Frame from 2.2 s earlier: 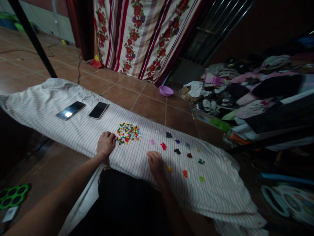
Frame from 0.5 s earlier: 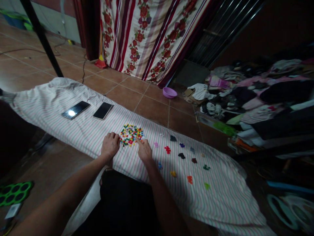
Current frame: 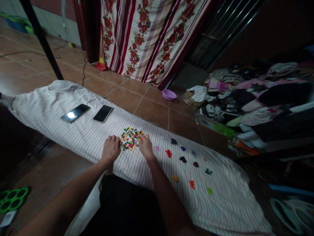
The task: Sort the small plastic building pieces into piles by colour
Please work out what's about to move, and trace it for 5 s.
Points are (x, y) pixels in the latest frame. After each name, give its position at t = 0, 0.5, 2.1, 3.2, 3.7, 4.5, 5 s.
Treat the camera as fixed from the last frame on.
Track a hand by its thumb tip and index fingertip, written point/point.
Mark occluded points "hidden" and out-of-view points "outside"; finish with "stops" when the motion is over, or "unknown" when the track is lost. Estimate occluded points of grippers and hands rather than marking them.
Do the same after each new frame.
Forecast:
small black plastic piece: hidden (137, 131) (138, 142) (169, 154) (176, 157) (185, 161) (186, 160)
right hand: (141, 140)/(137, 137) (138, 134)/(135, 132) (138, 146)/(136, 143) (170, 155)/(169, 153) unknown

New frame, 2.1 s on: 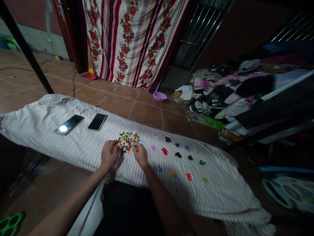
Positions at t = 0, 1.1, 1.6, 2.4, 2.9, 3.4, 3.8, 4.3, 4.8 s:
small black plastic piece: (134, 144) (164, 151) (171, 153) (180, 156) (181, 155) (177, 153) hidden hidden hidden
right hand: (135, 148)/(133, 146) (164, 151)/(164, 150) unknown

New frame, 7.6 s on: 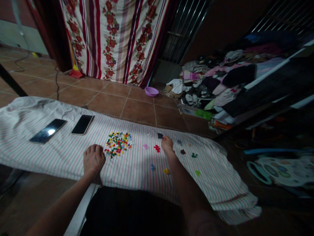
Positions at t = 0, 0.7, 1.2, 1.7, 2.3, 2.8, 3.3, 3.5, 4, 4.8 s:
small white plastic piece: hidden hidden (133, 143) (133, 143) (135, 141) (140, 138) (150, 137) (150, 136) (148, 135) hidden
right hand: (164, 142)/(162, 137) (163, 140)/(161, 137) (142, 140)/(138, 139) (135, 144)/(133, 143) (137, 143)/(135, 142) (142, 140)/(139, 139) (152, 138)/(150, 135) (151, 138)/(150, 134) (150, 136)/(148, 133) (146, 134)/(145, 132)

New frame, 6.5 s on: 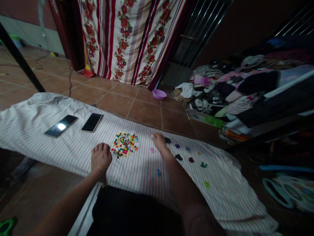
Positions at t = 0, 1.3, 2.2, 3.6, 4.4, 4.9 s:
small white plastic piece: hidden (137, 145) (137, 144) (145, 139) (156, 136) (153, 136)
right hand: (153, 138)/(153, 135) (153, 138)/(153, 135) (140, 144)/(136, 144) (147, 141)/(144, 140) (158, 137)/(155, 135) (155, 138)/(152, 135)

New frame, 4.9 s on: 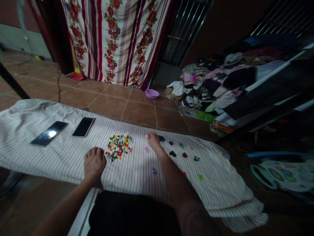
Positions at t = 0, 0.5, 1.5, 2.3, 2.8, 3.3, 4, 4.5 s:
small white plastic piece: hidden hidden (131, 145) (132, 144) (144, 139) (150, 137) hidden hidden
right hand: (149, 137)/(146, 134) (148, 138)/(145, 135) (135, 147)/(130, 145) (135, 145)/(131, 144) (146, 141)/(143, 140) (152, 140)/(150, 138) (151, 140)/(147, 140) (143, 141)/(139, 141)

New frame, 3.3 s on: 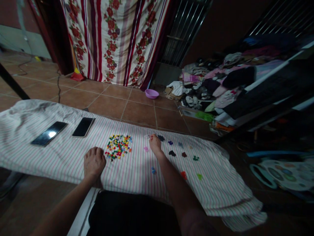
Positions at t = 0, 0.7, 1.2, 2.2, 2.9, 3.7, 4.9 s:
small white plastic piece: hidden hidden hidden (129, 146) (132, 144) (150, 137) (147, 136)
right hand: (152, 140)/(149, 137) (150, 140)/(147, 140) (142, 141)/(138, 141) (132, 148)/(127, 146) (133, 147)/(131, 145) (152, 138)/(149, 136) (150, 139)/(147, 134)

